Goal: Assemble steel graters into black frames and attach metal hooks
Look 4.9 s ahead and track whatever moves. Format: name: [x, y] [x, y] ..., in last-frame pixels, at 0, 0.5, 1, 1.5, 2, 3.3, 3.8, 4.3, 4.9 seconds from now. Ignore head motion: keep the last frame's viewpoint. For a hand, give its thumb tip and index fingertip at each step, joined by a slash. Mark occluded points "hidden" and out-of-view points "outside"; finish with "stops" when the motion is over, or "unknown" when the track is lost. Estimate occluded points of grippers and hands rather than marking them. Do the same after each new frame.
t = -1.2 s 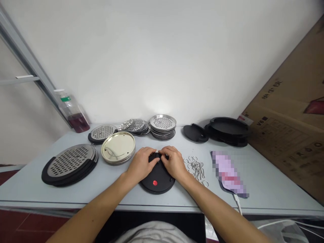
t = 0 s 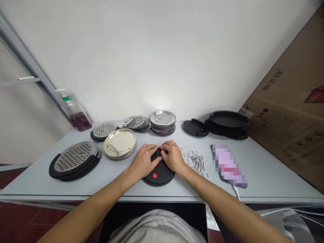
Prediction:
left hand: [161, 157]/[162, 148] [161, 157]/[160, 145] [155, 145]/[158, 146] [153, 150]/[155, 150] [151, 150]/[154, 149] [151, 151]/[155, 151] [152, 151]/[156, 152] [152, 150]/[157, 148] [156, 153]/[159, 147]

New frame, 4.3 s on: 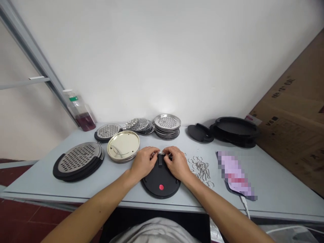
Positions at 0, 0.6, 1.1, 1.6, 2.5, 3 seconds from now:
steel grater in black frame: [160, 175] [160, 176] [164, 179] [169, 179] [168, 163] [168, 161]
small metal hook: [161, 153] [162, 152] [167, 148] [173, 148] hidden hidden
left hand: [156, 154]/[161, 152] [160, 158]/[163, 151] [167, 154]/[170, 154] [177, 150]/[180, 155] [164, 137]/[165, 139] [161, 184]/[153, 142]
right hand: [168, 155]/[163, 154] [169, 155]/[165, 151] [170, 150]/[167, 148] [176, 143]/[175, 141] [172, 143]/[172, 141] [174, 142]/[171, 142]

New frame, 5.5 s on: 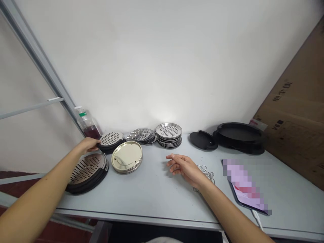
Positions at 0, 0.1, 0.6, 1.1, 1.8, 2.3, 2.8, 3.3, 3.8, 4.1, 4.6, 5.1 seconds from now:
round gold metal tray: [127, 156] [127, 156] [127, 156] [128, 155] [170, 183] stops
spiked perforated steel disc: [134, 135] [134, 135] [134, 135] [134, 135] [134, 135] [134, 135] [136, 133] [137, 133] [160, 147] [175, 180] [170, 183] [167, 182]
right hand: [170, 154]/[166, 158] [170, 154]/[166, 158] [171, 154]/[167, 158] [170, 156]/[167, 158] [185, 146]/[182, 150] [178, 152]/[175, 156] [177, 153]/[174, 157] [177, 153]/[174, 158] [179, 151]/[177, 153] [180, 150]/[178, 152] [179, 152]/[176, 153] [176, 167]/[175, 154]

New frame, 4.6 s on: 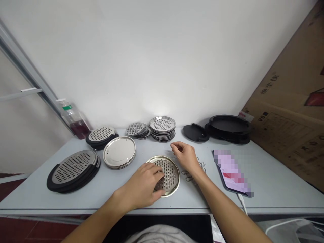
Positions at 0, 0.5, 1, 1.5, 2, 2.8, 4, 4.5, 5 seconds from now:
round gold metal tray: [161, 177] [161, 176] [160, 176] [158, 177] [158, 178] [155, 185] [155, 185] [155, 185] [160, 198]
spiked perforated steel disc: [164, 176] [160, 176] [157, 176] [156, 177] [158, 178] [155, 185] [155, 185] [155, 185] hidden
slotted steel grater lid: [163, 124] [163, 124] [163, 124] [163, 124] [163, 124] [162, 124] [172, 146] [161, 159] [162, 174]
left hand: [165, 193]/[168, 178] [156, 189]/[159, 158] [152, 184]/[155, 157] [149, 182]/[154, 158] [149, 183]/[154, 160] [149, 184]/[155, 160] [153, 184]/[146, 152] [151, 177]/[142, 150] [150, 193]/[147, 163]
right hand: [172, 145]/[170, 146] [169, 160]/[169, 147] [167, 198]/[168, 160] [167, 196]/[166, 165] [168, 195]/[166, 165] [174, 130]/[170, 126] [189, 148]/[186, 144] [177, 158]/[176, 147] [177, 190]/[174, 163]

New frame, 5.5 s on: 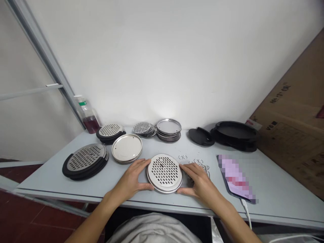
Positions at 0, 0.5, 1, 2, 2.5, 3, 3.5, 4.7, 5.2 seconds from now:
round black plastic frame: [201, 137] [201, 137] [201, 137] [201, 137] [199, 135] [204, 136] [164, 162] [151, 159] [151, 159]
left hand: [153, 189]/[151, 160] [153, 190]/[152, 160] [154, 187]/[154, 161] [154, 187]/[154, 161] [153, 186]/[153, 161] [154, 186]/[153, 161] [135, 156]/[140, 150] [143, 161]/[143, 153] [144, 161]/[142, 153]
right hand: [178, 191]/[177, 165] [177, 190]/[176, 165] [176, 189]/[176, 165] [177, 187]/[176, 165] [204, 144]/[201, 143] [209, 148]/[205, 148] [190, 174]/[176, 166] [180, 161]/[180, 158] [176, 161]/[181, 166]

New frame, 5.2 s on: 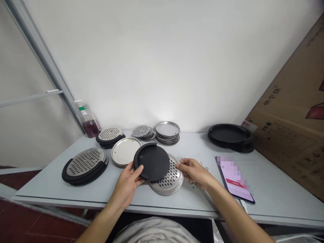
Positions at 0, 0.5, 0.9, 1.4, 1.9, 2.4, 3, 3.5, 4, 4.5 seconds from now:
round gold metal tray: [166, 192] [172, 191] [176, 190] [170, 192] [169, 193] [167, 194] hidden hidden hidden hidden
slotted steel grater lid: [169, 177] [173, 175] [176, 173] [169, 175] [167, 175] [163, 176] [165, 153] hidden hidden hidden
round black plastic frame: [151, 162] [158, 172] [156, 179] [158, 181] [158, 181] [157, 180] [161, 167] [164, 179] stops
left hand: [144, 164]/[142, 156] [152, 178]/[143, 165] [150, 193]/[145, 174] [153, 195]/[154, 165] [155, 201]/[155, 164] [156, 203]/[157, 168] [152, 167]/[152, 165] [153, 173]/[150, 170] [152, 166]/[148, 167] [171, 161]/[170, 158]

